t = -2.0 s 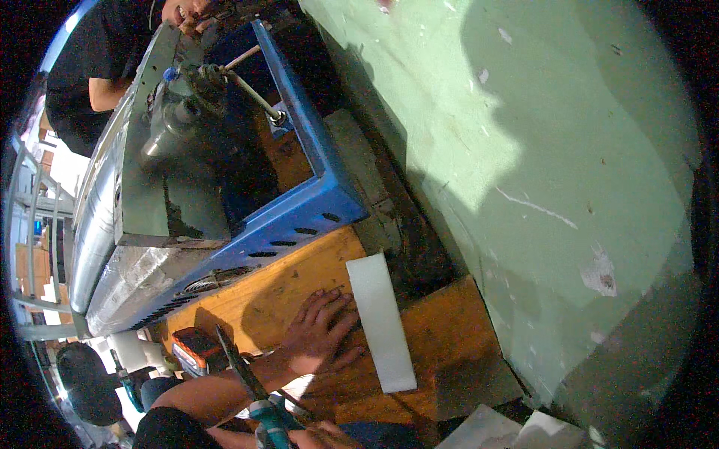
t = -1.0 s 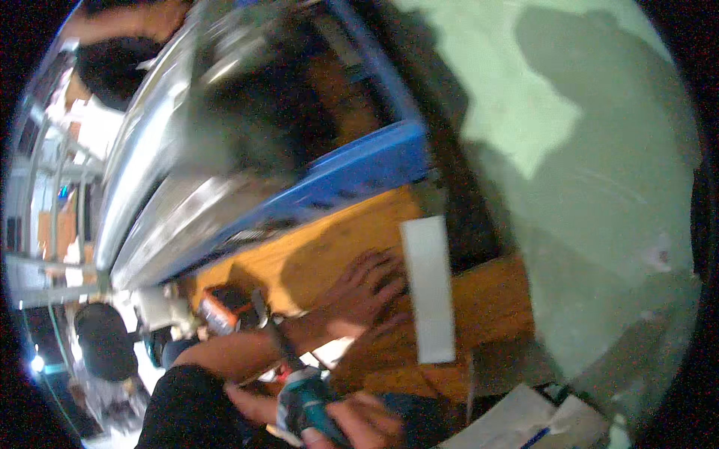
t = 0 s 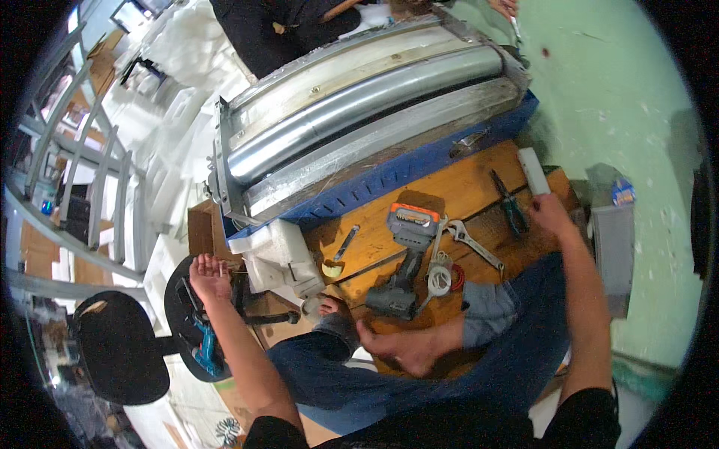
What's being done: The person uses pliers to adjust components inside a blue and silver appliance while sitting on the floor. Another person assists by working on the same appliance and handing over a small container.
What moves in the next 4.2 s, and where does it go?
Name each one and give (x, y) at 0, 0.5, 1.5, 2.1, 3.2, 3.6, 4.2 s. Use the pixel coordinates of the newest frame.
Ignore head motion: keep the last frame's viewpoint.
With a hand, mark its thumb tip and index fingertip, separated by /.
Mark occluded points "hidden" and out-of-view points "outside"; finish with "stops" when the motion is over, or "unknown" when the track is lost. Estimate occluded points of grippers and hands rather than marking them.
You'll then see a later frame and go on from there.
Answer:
left hand: (193, 264)/(199, 262) (215, 234)/(225, 230) (232, 219)/(246, 218) (196, 226)/(211, 225) (354, 389)/(302, 387) (356, 373)/(300, 367) (350, 361)/(301, 355)
right hand: (527, 213)/(534, 210) (589, 315)/(589, 319) (467, 281)/(473, 276) (526, 371)/(531, 372) (441, 297)/(440, 290) (433, 290)/(430, 284) (429, 285)/(426, 283)

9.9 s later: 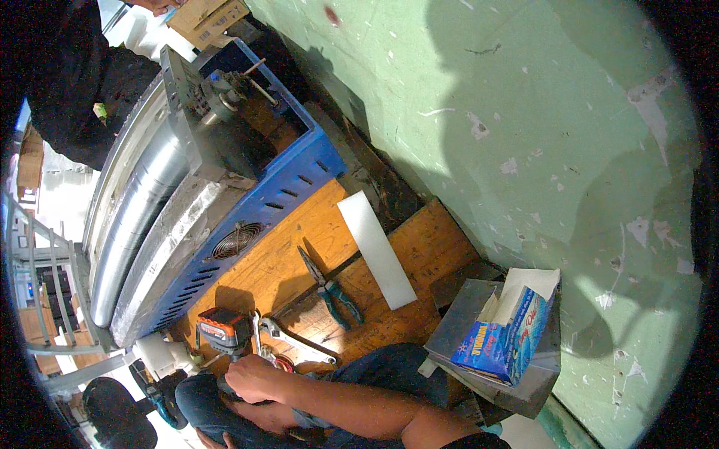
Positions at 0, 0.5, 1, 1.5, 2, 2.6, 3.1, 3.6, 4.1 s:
left hand: (226, 431)/(197, 427) (226, 431)/(196, 426) (226, 432)/(198, 427) (223, 428)/(193, 425) (227, 431)/(196, 428) (227, 433)/(198, 429) (232, 437)/(202, 431) (240, 435)/(206, 426) (244, 437)/(212, 425)
right hand: (244, 387)/(246, 382) (244, 387)/(245, 382) (237, 389)/(239, 385) (228, 382)/(227, 379) (228, 386)/(227, 383) (228, 385)/(231, 381) (249, 351)/(265, 344) (288, 320)/(303, 304) (344, 301)/(359, 277)

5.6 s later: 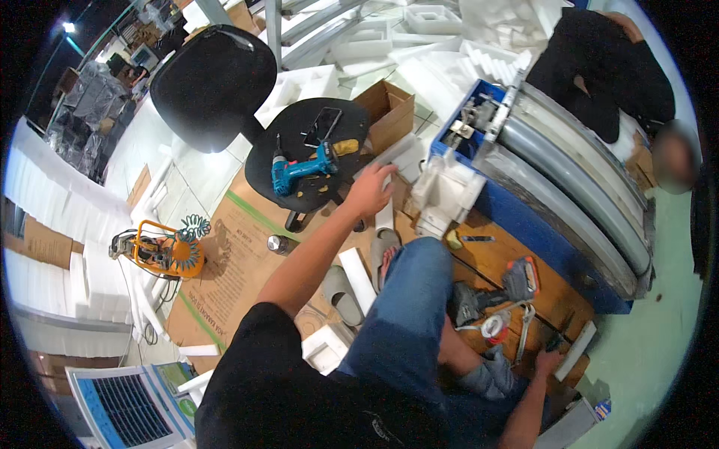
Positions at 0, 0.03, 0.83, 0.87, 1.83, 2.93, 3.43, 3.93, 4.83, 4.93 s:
white grease tub with teal lid: outside outside outside outside outside outside outside (563, 335) (565, 322) (568, 323)
left hand: (408, 185)/(414, 168) (416, 174)/(422, 156) (432, 144)/(442, 140) (426, 146)/(432, 144) (407, 257)/(410, 229) (436, 279)/(445, 259) (441, 288)/(450, 267) (415, 301)/(429, 283) (426, 299)/(436, 281) (429, 303)/(438, 284)
right hand: (547, 358)/(560, 360) (548, 364)/(560, 365) (541, 367)/(561, 360) (541, 367)/(561, 361) (525, 382)/(541, 375) outside outside (548, 335)/(580, 322) (549, 322)/(579, 315) (559, 323)/(584, 319)

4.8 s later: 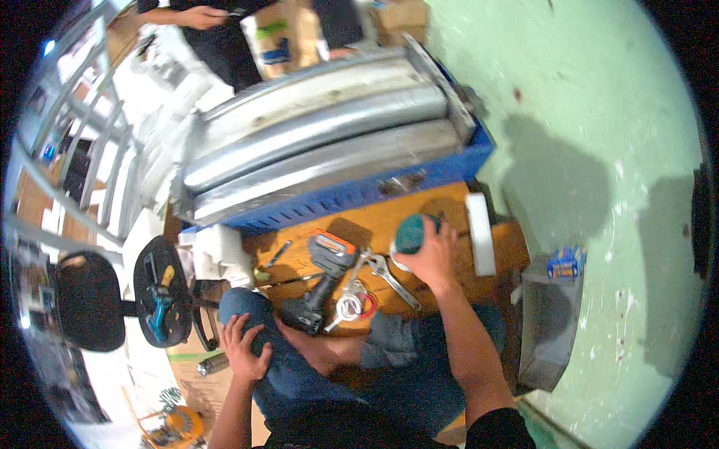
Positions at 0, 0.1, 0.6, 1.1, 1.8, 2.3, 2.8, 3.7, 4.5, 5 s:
white grease tub with teal lid: (412, 241) (415, 239) (447, 107) outside outside outside outside (233, 55) (402, 228) (413, 230)
right hand: (399, 256)/(426, 217) (407, 248)/(437, 214) (478, 69)/(470, 86) outside outside outside outside (197, 11)/(251, 11) (393, 239)/(411, 185) (401, 239)/(429, 191)

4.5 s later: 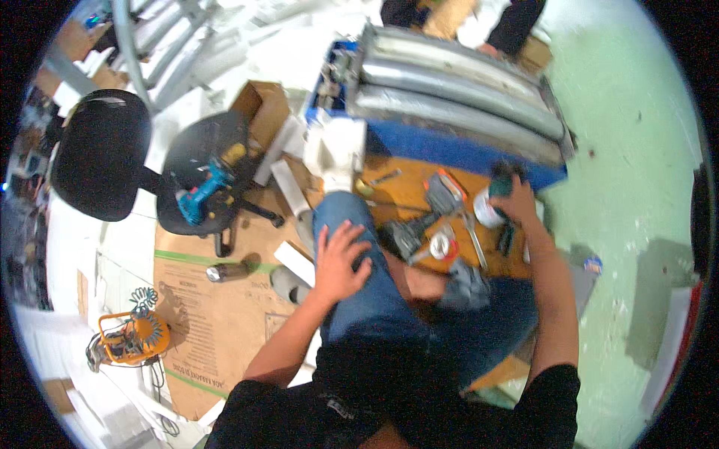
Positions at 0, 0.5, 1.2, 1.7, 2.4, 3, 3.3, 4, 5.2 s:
white grease tub with teal lid: (495, 200) (491, 207) (527, 154) (558, 51) hidden hidden (534, 47) stops
right hand: (491, 204)/(514, 174) (486, 209)/(512, 185) (536, 152)/(541, 116) (555, 32)/(574, 23) (491, 238)/(496, 220) (472, 270)/(480, 268) stops

